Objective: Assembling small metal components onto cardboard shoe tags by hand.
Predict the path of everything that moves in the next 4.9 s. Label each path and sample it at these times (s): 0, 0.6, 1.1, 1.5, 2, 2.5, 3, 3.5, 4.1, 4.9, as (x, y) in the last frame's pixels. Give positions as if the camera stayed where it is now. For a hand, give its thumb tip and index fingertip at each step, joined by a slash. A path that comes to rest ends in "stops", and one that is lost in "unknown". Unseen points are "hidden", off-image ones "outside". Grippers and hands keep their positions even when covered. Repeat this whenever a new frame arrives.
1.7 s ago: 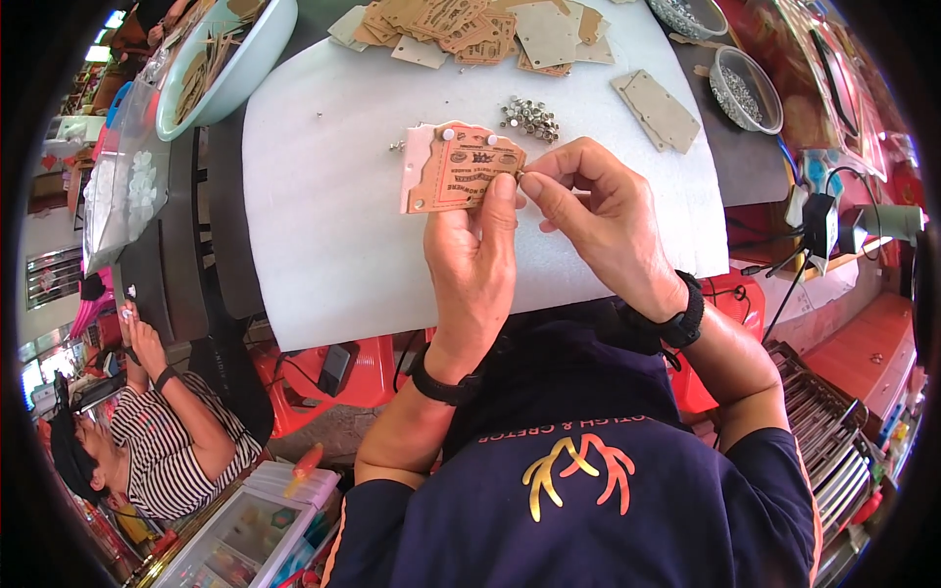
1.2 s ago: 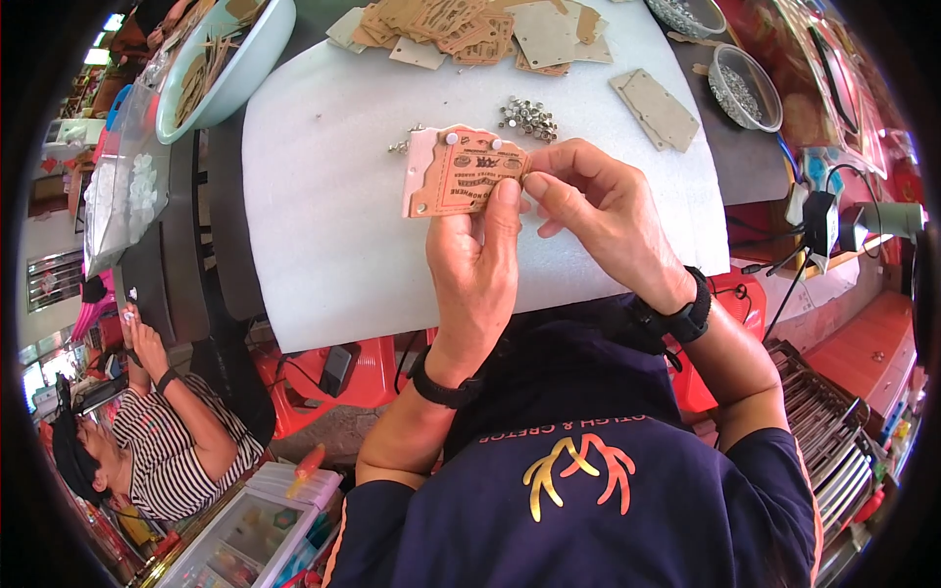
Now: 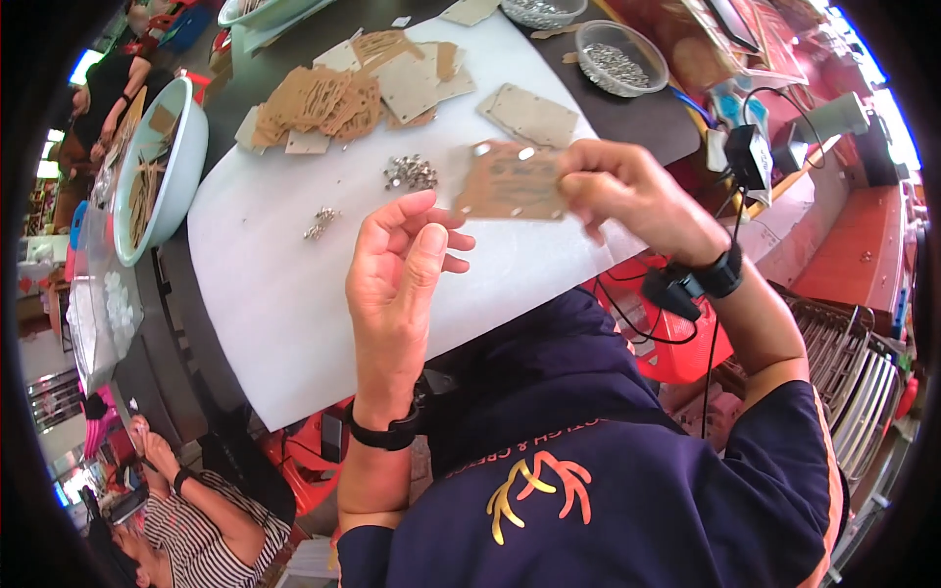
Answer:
brown printed tag with studs and backing: (513, 181) (630, 133) (641, 134) (641, 134) (640, 135) (644, 134) (646, 133) (674, 161) (571, 245) (375, 83)
left hand: (434, 229)/(437, 199) (650, 210)/(635, 187) (650, 187)/(659, 155) (647, 194)/(653, 159) (649, 200)/(647, 170) (643, 200)/(653, 153) (656, 192)/(667, 151) (692, 168)/(672, 142) (553, 256)/(555, 248) (386, 238)/(334, 190)
right hand: (573, 180)/(560, 189) (662, 138)/(665, 150) (669, 138)/(676, 148) (669, 138)/(676, 144) (670, 142)/(680, 151) (678, 136)/(679, 149) (679, 149)/(673, 165) (722, 181)/(723, 178) (623, 236)/(627, 207) (410, 34)/(429, 48)

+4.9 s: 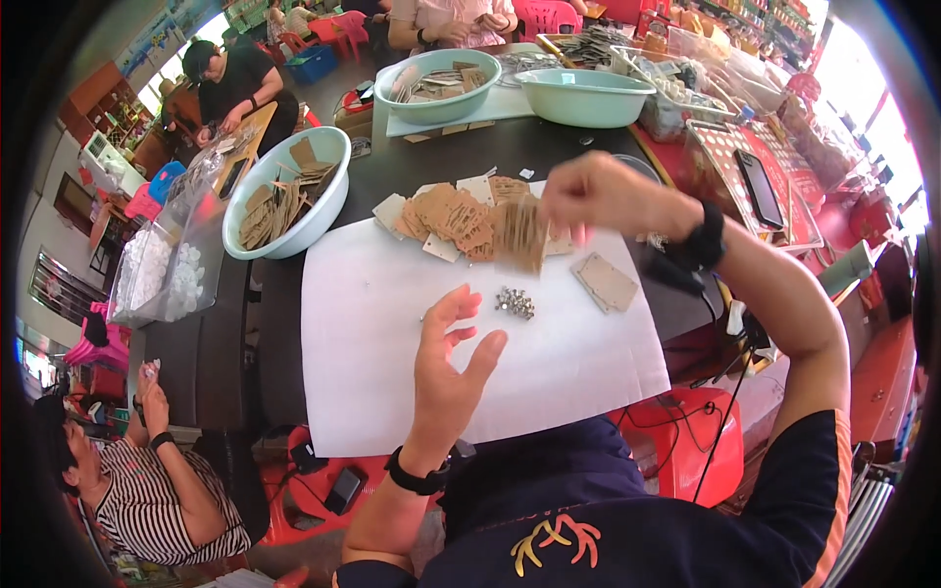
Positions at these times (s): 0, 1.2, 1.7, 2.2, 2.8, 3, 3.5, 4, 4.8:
left hand: (501, 341)/(474, 296) (688, 383)/(691, 385) (697, 395)/(694, 403) (684, 398)/(678, 411) (688, 398)/(684, 410) (681, 405)/(675, 417) (689, 403)/(689, 411) (687, 409)/(686, 418) (690, 422)/(686, 432)
right hand: (552, 207)/(559, 219) (355, 573)/(355, 576) (350, 571)/(345, 574) (359, 577)/(357, 582) (373, 582)/(366, 586) (395, 576)/(386, 578) outside (403, 555)/(416, 557) outside

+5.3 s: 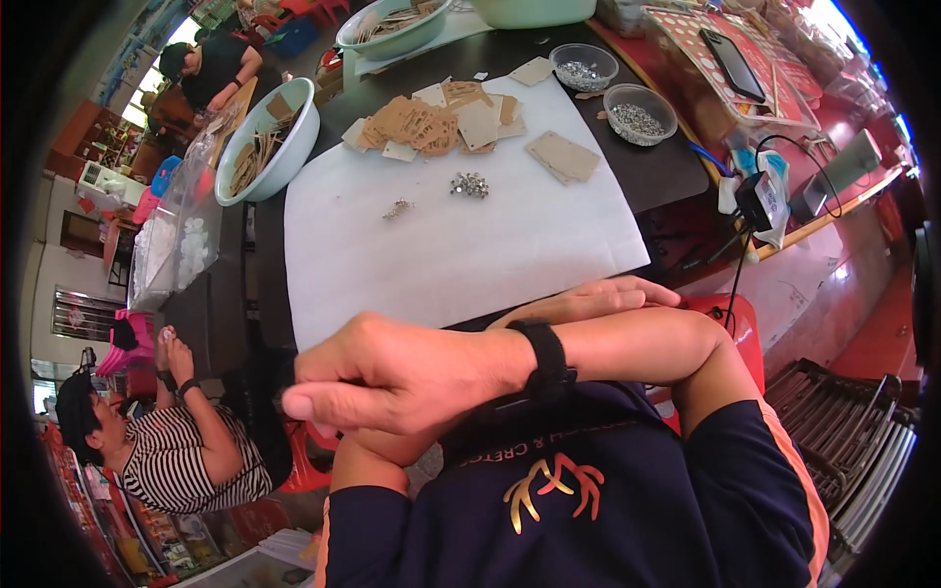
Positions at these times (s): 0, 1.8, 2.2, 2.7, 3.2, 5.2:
grey backing card with holes: (565, 156) (482, 230) (453, 245) (456, 247) (460, 246) hidden
left hand: (596, 307)/(599, 321) (459, 235)/(474, 218) (433, 246)/(450, 230) (436, 247)/(454, 233) (439, 245)/(458, 234) unknown
right hand: (294, 416)/(333, 428) (499, 203)/(500, 221) (519, 142)/(523, 146) (427, 105)/(422, 93) (421, 120)/(404, 109) (471, 112)/(457, 93)

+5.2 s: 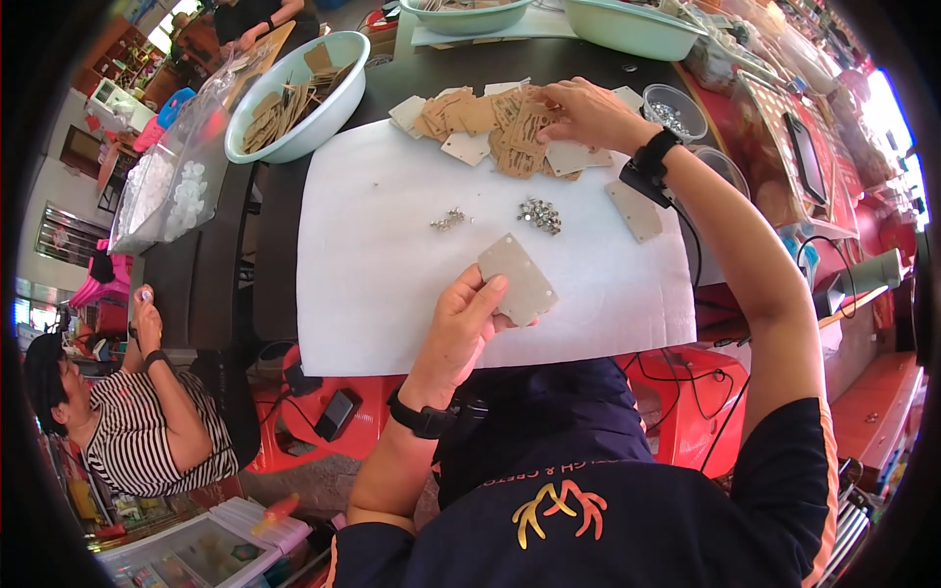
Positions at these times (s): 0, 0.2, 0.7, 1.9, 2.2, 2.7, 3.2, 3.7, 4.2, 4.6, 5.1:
grey backing card with holes: hidden (518, 278) (518, 279) (512, 257) (515, 259) (527, 266) (534, 256) (531, 281) (521, 298) (519, 299) (527, 289)
brown printed cardboard tag: hidden hidden (545, 107) (522, 253) (524, 255) (532, 271) (533, 260) (539, 284) (558, 288) (555, 289) (547, 287)
right hand: (551, 126)/(539, 99) (555, 121)/(541, 90) (557, 108)/(551, 76) (569, 253)/(583, 267) (572, 254)/(590, 265) (564, 257)/(570, 247) (570, 231)/(560, 244) (557, 263)/(551, 258) (584, 259)/(546, 268) (586, 259)/(552, 273) (567, 265)/(552, 273)

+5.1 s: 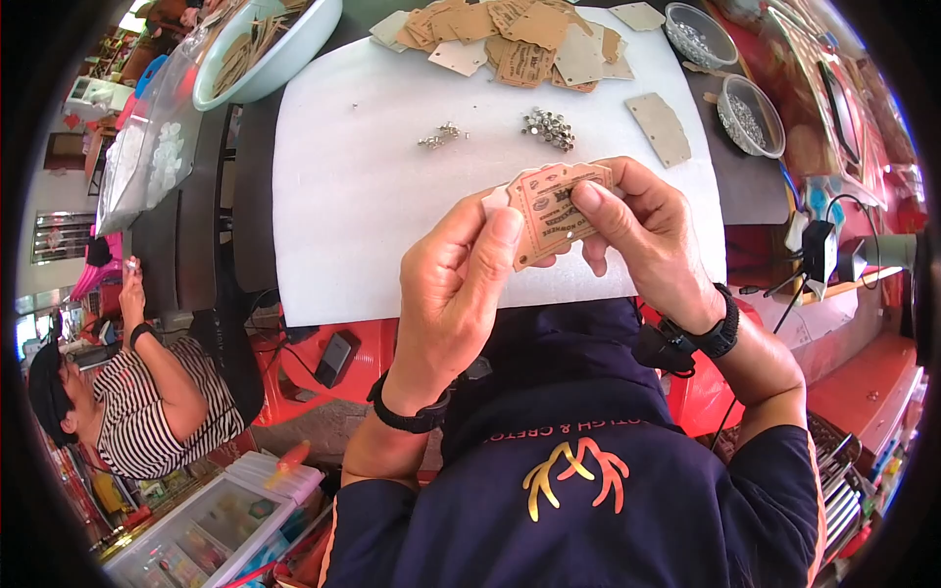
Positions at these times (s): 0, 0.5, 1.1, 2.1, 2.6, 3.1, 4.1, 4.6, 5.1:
grey backing card with holes: (535, 215) (518, 222) (504, 219) (427, 251) (429, 251) (435, 252) (450, 252) (457, 245) (476, 228)
brown printed cardboard tag: (560, 213) (547, 220) (530, 218) (443, 252) (443, 250) (450, 251) (465, 249) (473, 244) (494, 230)
left hand: (506, 210)/(542, 194) (491, 213)/(526, 196) (483, 217)/(507, 192) (405, 243)/(426, 230) (406, 242)/(429, 232) (415, 243)/(437, 231) (431, 241)/(448, 229) (438, 234)/(456, 225) (456, 213)/(478, 207)
right hand: (586, 186)/(566, 196) (562, 205)/(546, 194) (543, 210)/(532, 194) (484, 122)/(492, 123) (485, 123)/(488, 125) (504, 136)/(509, 136) (508, 144)/(514, 142) (511, 145)/(524, 137) (515, 143)/(517, 140)

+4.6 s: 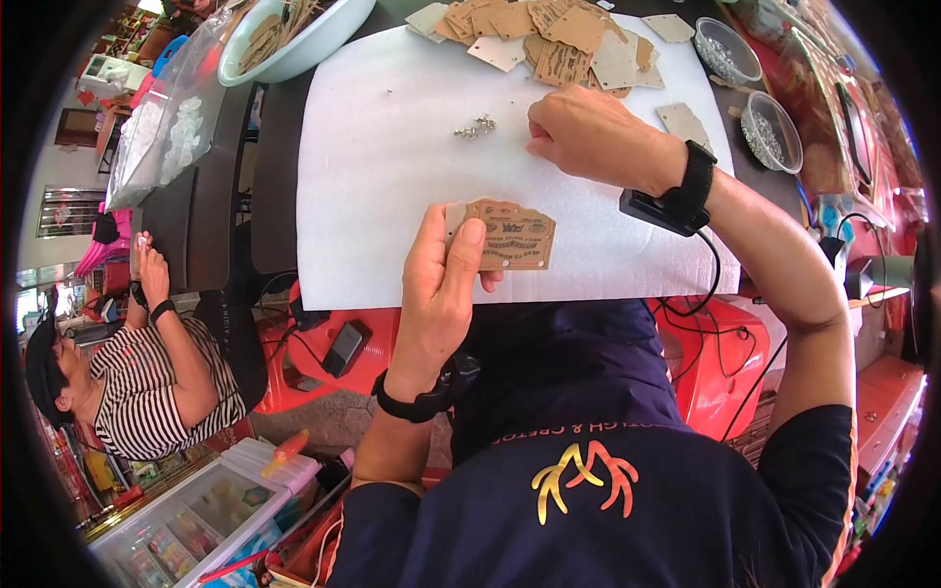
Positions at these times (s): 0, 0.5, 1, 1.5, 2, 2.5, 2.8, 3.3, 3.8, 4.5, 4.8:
grey backing card with holes: (494, 235) (517, 218) (587, 238) (602, 248) (590, 230) (585, 206) (576, 215) (566, 242) (524, 249) (525, 245) (515, 237)
brown printed cardboard tag: (510, 235) (534, 222) (601, 246) (616, 260) (605, 242) (605, 215) (594, 223) (579, 248) (536, 253) (537, 250) (528, 242)
small metal rivet: hidden hidden (581, 192) (585, 190) (590, 188) (594, 187) (577, 193) (554, 213) (516, 225) (518, 218) (506, 214)
left hand: (477, 223)/(493, 216) (500, 202)/(518, 199) (583, 217)/(572, 224) (604, 236)/(588, 233) (592, 213)/(572, 216) (584, 201)/(575, 175) (576, 205)/(566, 180) (549, 221)/(545, 204) (512, 232)/(507, 218) (513, 226)/(511, 214) (499, 222)/(500, 206)
right hand: (544, 143)/(557, 136) (551, 141)/(552, 138) (590, 194)/(592, 201) (616, 217)/(614, 223) (621, 219)/(600, 206) (615, 197)/(592, 188) (596, 198)/(581, 190) (594, 230)/(592, 233) (592, 151)/(596, 151) (568, 123)/(574, 123) (571, 162)/(579, 160)

